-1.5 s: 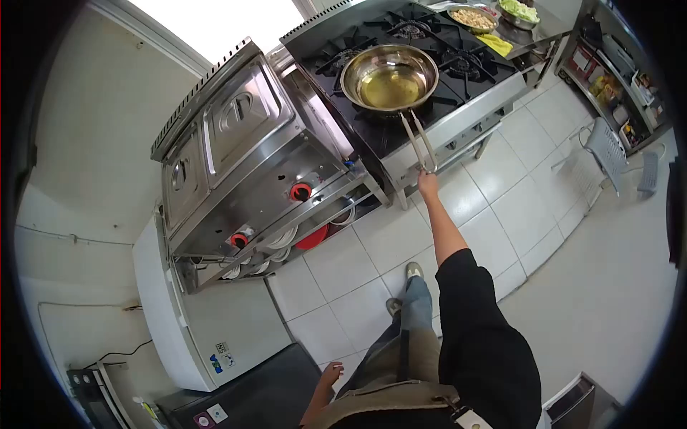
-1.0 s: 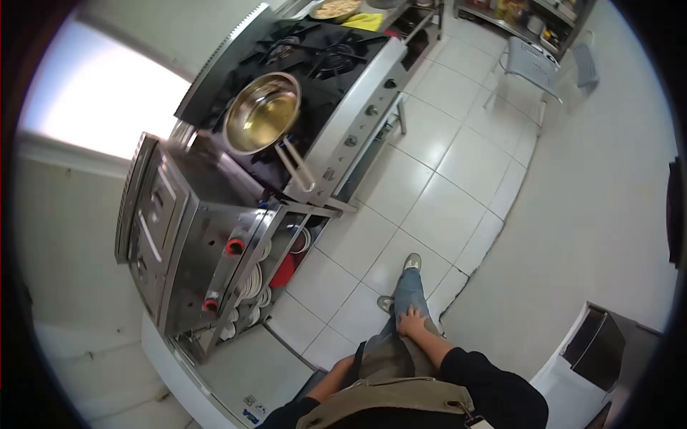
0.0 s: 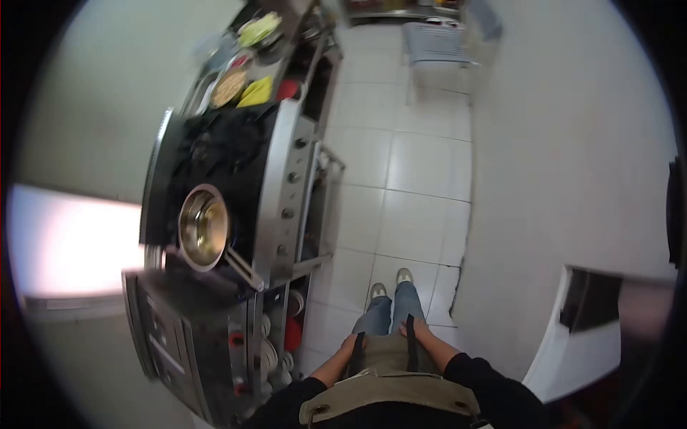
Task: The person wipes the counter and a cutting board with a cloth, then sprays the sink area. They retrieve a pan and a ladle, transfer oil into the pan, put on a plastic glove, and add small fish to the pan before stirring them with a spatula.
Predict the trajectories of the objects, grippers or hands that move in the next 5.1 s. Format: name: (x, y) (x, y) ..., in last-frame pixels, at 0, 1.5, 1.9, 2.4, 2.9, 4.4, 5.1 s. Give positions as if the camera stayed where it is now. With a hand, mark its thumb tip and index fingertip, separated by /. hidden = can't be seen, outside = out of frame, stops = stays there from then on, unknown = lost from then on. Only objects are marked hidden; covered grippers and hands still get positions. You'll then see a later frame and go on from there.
white bowl: hidden (634, 306) (632, 317) (580, 382) (550, 385) stops
metal spoon: hidden hidden (627, 322) (574, 396) (546, 396) outside hidden
left hand: (367, 340)/(361, 336) (535, 384)/(538, 380) (538, 383)/(538, 379) (570, 387)/(570, 372) (552, 387)/(552, 368) (533, 420)/(536, 413) outside
right hand: (400, 328)/(402, 321) (640, 310)/(636, 304) (633, 322)/(629, 317) (579, 402)/(580, 390) (549, 398)/(552, 383) outside outside

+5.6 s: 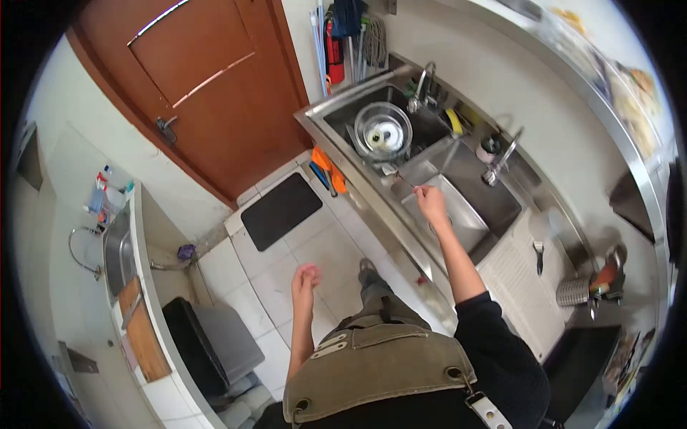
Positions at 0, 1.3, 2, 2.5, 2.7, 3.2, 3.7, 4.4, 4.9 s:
left hand: (310, 271)/(314, 266) (309, 204)/(311, 199) (465, 399)/(455, 394) unknown
right hand: (417, 187)/(418, 192) (411, 216)/(411, 212) outside unknown

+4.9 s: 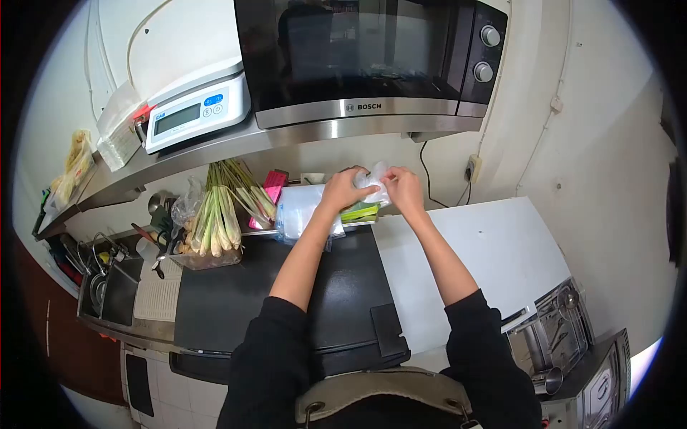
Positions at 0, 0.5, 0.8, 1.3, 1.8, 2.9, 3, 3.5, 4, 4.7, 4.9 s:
clear plastic glove: hidden hidden hidden hidden (379, 184) (456, 223) (454, 234) (459, 250) (440, 272) (455, 231) (469, 237)
left hand: (379, 190)/(364, 173) (366, 189)/(369, 173) (365, 187)/(369, 174) (365, 181)/(368, 166) (362, 189)/(376, 185) (382, 181)/(378, 179) (398, 189)/(396, 185) (462, 275)/(456, 253) (427, 245)/(433, 243) (477, 285)/(470, 237) (482, 331)/(486, 278)
right hand: (385, 179)/(389, 178) (390, 173)/(393, 173) (396, 175)/(401, 177) (397, 187)/(398, 187) (380, 209)/(380, 206) (509, 217)/(505, 217) (497, 224)/(496, 223) (468, 250)/(486, 241) (461, 277)/(475, 263) (431, 290)/(448, 259) (431, 292)/(462, 260)

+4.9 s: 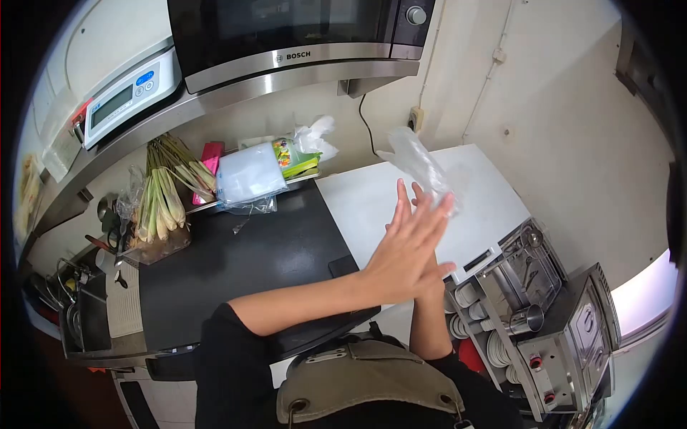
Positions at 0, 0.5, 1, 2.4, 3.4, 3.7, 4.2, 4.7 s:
clear plastic glove: (416, 167) (380, 199) (343, 192) (420, 189) (489, 264) (469, 346) hidden hidden
left hand: (451, 265)/(443, 208) (378, 178)/(387, 162) (394, 226)/(415, 205) (423, 247)/(429, 231) (420, 311)/(409, 308) (460, 305)/(467, 314) outside unknown
right hand: (387, 233)/(414, 193) (410, 215)/(394, 191) (382, 227)/(372, 206) (463, 194)/(426, 167) (528, 227)/(540, 209) (515, 305)/(520, 336) unknown

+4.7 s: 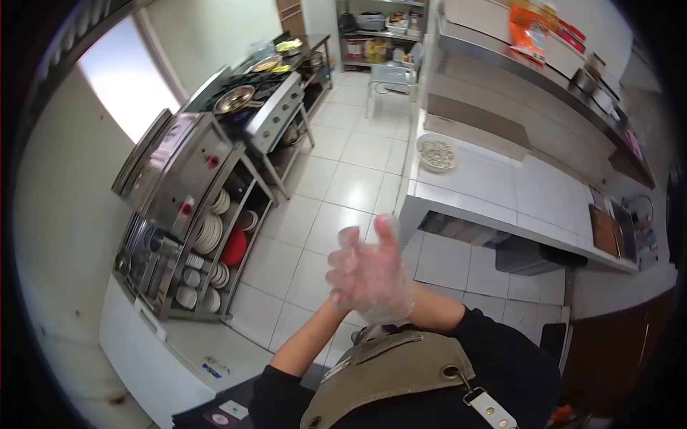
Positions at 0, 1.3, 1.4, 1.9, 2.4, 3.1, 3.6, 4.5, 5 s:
white bowl: (437, 153) (436, 152) (437, 152) (436, 150) (416, 149) (292, 117) (254, 108) (234, 95) (228, 104)
left hand: (391, 268)/(400, 269) (432, 167)/(422, 163) (432, 166)/(423, 162) (433, 165)/(427, 161) (414, 165)/(411, 162) (291, 131)/(292, 131) (255, 120)/(258, 120) (238, 102)/(238, 105) (233, 111)/(232, 116)
right hand: (380, 217)/(351, 230) (439, 145)/(431, 138) (442, 140)/(432, 134) (447, 138)/(436, 132) (422, 136)/(411, 131) (297, 110)/(290, 110) (256, 100)/(249, 101) (238, 88)/(231, 89) (233, 94)/(230, 95)

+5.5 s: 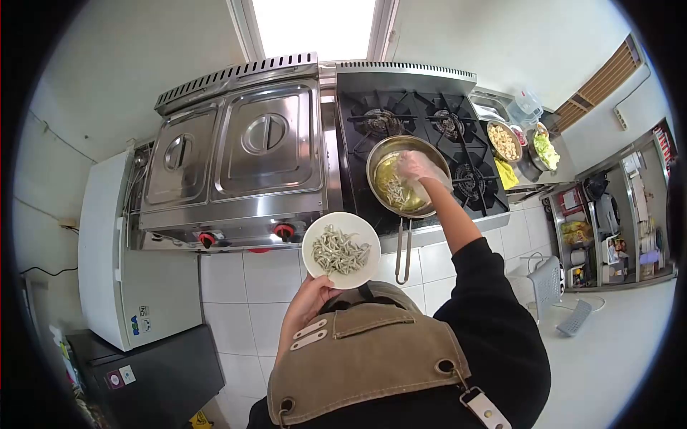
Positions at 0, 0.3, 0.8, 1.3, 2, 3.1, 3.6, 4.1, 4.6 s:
white bowl: (340, 250) (337, 252) (336, 250) (328, 253) (354, 235) (382, 216) (386, 204) (361, 230) (364, 239)
handful of small fish: hidden hidden hidden hidden hidden (383, 206) (398, 165) (398, 174) (398, 175)
left hand: (331, 283)/(332, 262) (325, 284)/(327, 264) (323, 279)/(325, 259) (315, 283)/(317, 264) (337, 262)/(344, 239) (365, 236)/(377, 229) (373, 225)/(384, 217) (352, 260)/(353, 244) (354, 268)/(355, 250)
right hand: (398, 164)/(397, 162) (412, 157)/(415, 154) (430, 181)/(431, 181) (422, 148)/(417, 139) (347, 247)/(341, 223) (385, 220)/(378, 211) (392, 180)/(389, 173) (399, 170)/(394, 166) (430, 164)/(422, 158)

